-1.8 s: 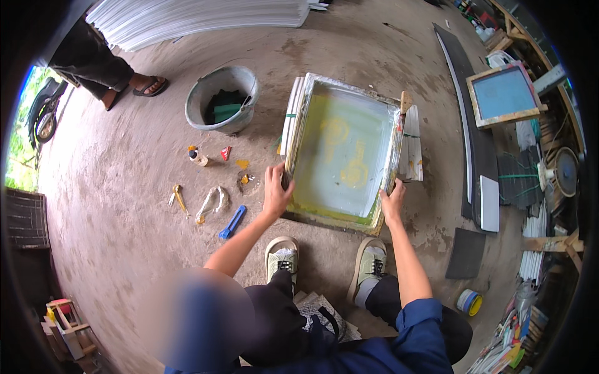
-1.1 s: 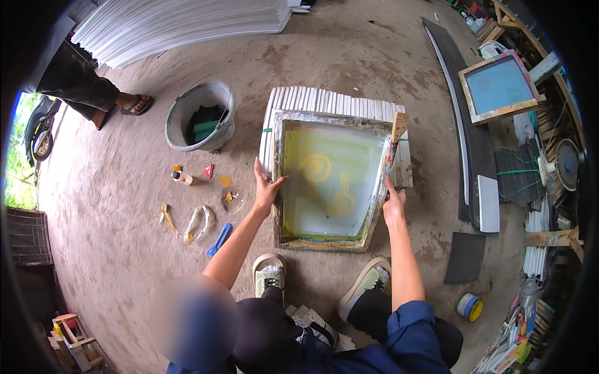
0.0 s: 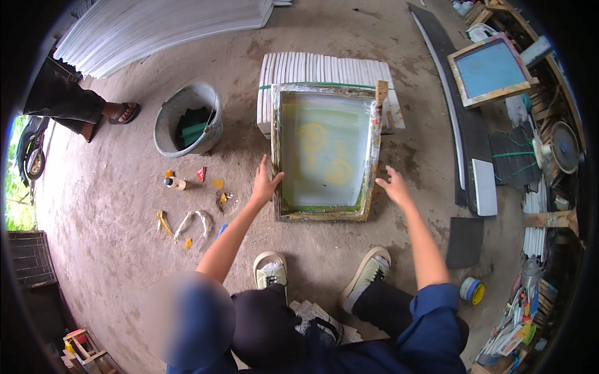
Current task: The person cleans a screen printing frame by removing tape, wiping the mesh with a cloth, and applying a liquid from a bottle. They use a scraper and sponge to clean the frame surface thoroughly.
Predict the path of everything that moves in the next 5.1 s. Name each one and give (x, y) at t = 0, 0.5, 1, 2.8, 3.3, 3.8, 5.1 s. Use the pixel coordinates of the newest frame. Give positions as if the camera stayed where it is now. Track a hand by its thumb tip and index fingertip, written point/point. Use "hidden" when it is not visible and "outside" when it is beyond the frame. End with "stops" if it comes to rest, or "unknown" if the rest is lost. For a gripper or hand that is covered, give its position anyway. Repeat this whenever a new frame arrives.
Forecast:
wooden screen printing frame with yellow-green mesh: (326, 152) (328, 155) (328, 155) (327, 155) (330, 165) stops
long strip of clear tape: (370, 150) (370, 150) (370, 150) (370, 150) (370, 150) (375, 175) (378, 162)
left hand: (283, 173)/(266, 154) (273, 185)/(265, 170) (271, 224)/(263, 206) (299, 217)/(271, 186) (297, 223)/(271, 190) (296, 230)/(270, 191) (297, 231)/(270, 190)
right hand: (379, 180)/(388, 168) (417, 217)/(417, 205) (372, 213)/(371, 208) (360, 209)/(359, 206) (355, 221)/(355, 219) (356, 224)/(354, 222) (391, 156)/(391, 157)

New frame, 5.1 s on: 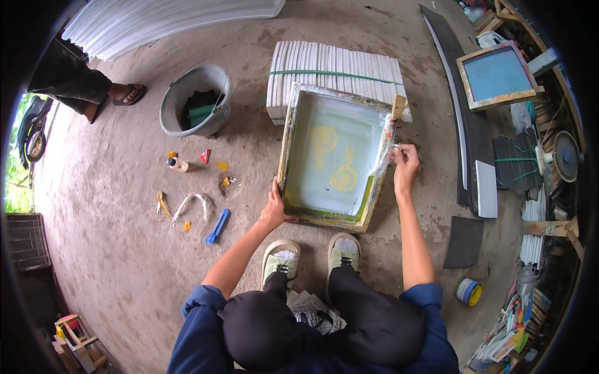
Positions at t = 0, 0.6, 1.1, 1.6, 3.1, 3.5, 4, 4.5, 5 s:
wooden screen printing frame with yellow-green mesh: (337, 157) (333, 159) (349, 133) (362, 146) (359, 144) (357, 143) stops
long strip of clear tape: (384, 154) (389, 151) (419, 133) (418, 151) (467, 175) (457, 175) (435, 176) (418, 160) (435, 135)
left hand: (297, 221)/(272, 178) (293, 126)/(285, 131) (292, 124)/(283, 116) (333, 100)/(309, 73) (370, 106)/(347, 82) (368, 104)/(344, 81) (370, 103)/(341, 79) stops
right hand: (396, 150)/(396, 150) (382, 183)/(387, 179) (395, 149)/(396, 151) (391, 160)/(391, 163) (438, 164)/(426, 173) (442, 166)/(432, 183) (401, 171)/(403, 187) (409, 178)/(405, 185) (399, 127)/(424, 115)

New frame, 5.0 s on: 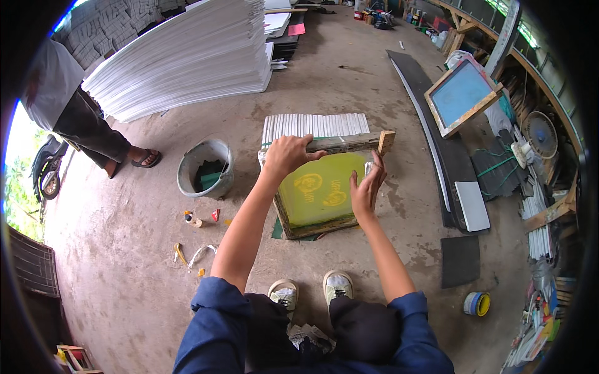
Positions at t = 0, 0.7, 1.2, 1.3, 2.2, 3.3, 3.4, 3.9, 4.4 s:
long strip of clear tape: (368, 168) (348, 157) (317, 178) (322, 178) (345, 160) (296, 222) (316, 229) (337, 208) (320, 195)
left hand: (325, 156)/(306, 142) (325, 147)/(304, 145) (303, 126)/(290, 125) (283, 130)/(271, 125) (269, 143)/(273, 142) (273, 134)/(269, 138) (273, 134)/(269, 135) (287, 181)/(275, 167) (293, 198)/(289, 182)
right hand: (356, 171)/(372, 155) (343, 164)/(347, 160) (320, 205)/(326, 199) (327, 201)/(335, 195) (339, 175)/(356, 160) (307, 236)/(311, 235) (322, 240)/(326, 240) (338, 213)/(341, 214) (319, 202)/(319, 205)

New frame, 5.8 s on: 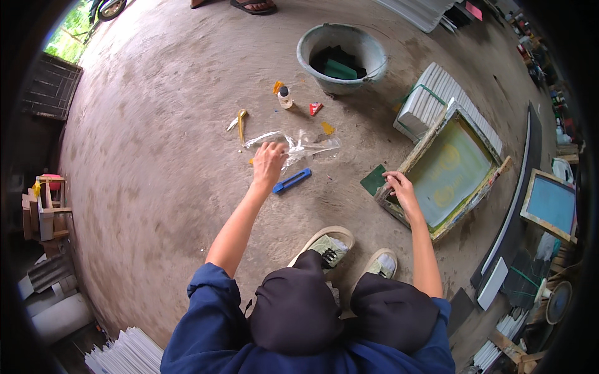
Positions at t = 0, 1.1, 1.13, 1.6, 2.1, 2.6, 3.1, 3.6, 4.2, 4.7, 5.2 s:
short strip of clear tape: hidden (431, 122) (431, 123) (423, 155) (423, 174) (409, 207) (430, 212) (381, 188) (312, 161) (289, 159) (293, 162)
left hand: (284, 154)/(282, 150) (443, 104)/(436, 103) (444, 105)/(436, 105) (439, 103)/(431, 106) (425, 142)/(419, 122) (408, 150)/(407, 149) (443, 183)/(447, 169) (369, 190)/(374, 185) (319, 165)/(311, 134) (286, 163)/(283, 154) (299, 120)/(298, 112)
right hand: (389, 175)/(384, 176) (443, 118)/(449, 117) (443, 119)/(449, 118) (442, 157)/(444, 158) (442, 182)/(451, 179) (433, 219)/(434, 216) (465, 237)/(467, 234) (441, 185)/(434, 181) (320, 156)/(323, 146) (321, 127)/(315, 115) (353, 94)/(350, 88)

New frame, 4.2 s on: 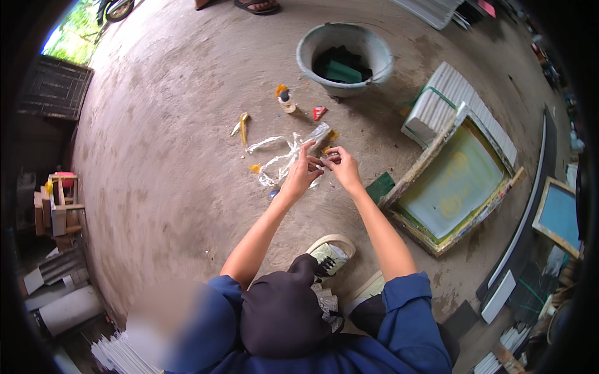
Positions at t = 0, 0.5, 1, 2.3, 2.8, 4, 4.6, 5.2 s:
short strip of clear tape: (318, 165) (295, 163) (299, 166) (299, 166) (299, 166) (454, 239) (424, 326) (424, 326)
gray plastic bucket: (344, 59) (344, 59) (350, 63) (366, 120) stops
green cloth: (343, 72) (343, 72) (343, 72) (371, 139) (253, 174) (434, 206) (475, 251) (475, 256)
blue utility knife: (274, 194) (274, 194) (274, 194) (274, 194) (274, 194) (493, 260) (511, 301) (500, 280)
left hand: (322, 173)/(313, 141) (288, 170)/(286, 161) (299, 127)/(299, 119) (384, 119)/(369, 124) (241, 164)/(240, 161) (458, 212)/(447, 187) (509, 276)/(518, 263) (457, 246)/(469, 239)
right hand: (323, 163)/(327, 152) (327, 132)/(320, 120) (358, 98)/(355, 92) (379, 143)/(389, 107) (307, 166)/(306, 161) (505, 248)/(499, 242) (509, 287)/(519, 262) (493, 272)/(500, 266)

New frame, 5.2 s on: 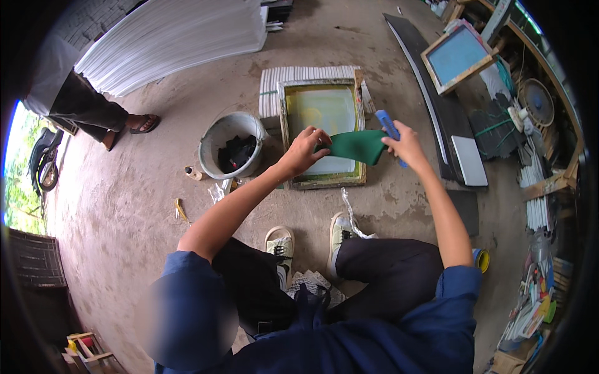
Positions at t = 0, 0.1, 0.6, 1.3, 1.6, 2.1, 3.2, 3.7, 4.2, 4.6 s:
short strip of clear tape: (352, 215) (352, 215) (352, 224) (231, 196) (214, 224) hidden hidden hidden hidden hidden
green cloth: (357, 147) (379, 151) (371, 177) (271, 163) (256, 175) (316, 151) (296, 169) (302, 169) (311, 165) (302, 131)
blue utility knife: (391, 136) (405, 137) (394, 167) (272, 143) (274, 146) (354, 119) (351, 139) (358, 160) (351, 150) (332, 99)
left hand: (328, 153)/(328, 142) (333, 166)/(335, 156) (335, 203)/(337, 198) (207, 202)/(203, 199) (225, 173)/(219, 162) (327, 135)/(321, 127) (290, 144)/(291, 139) (304, 166)/(296, 155) (311, 156)/(310, 146) (304, 114)/(298, 102)
right hand: (383, 139)/(386, 131) (396, 140)/(398, 134) (387, 171)/(388, 166) (276, 153)/(274, 146) (276, 154)/(271, 146) (346, 128)/(345, 118) (353, 137)/(348, 135) (361, 163)/(356, 162) (351, 153)/(347, 155) (321, 107)/(321, 106)

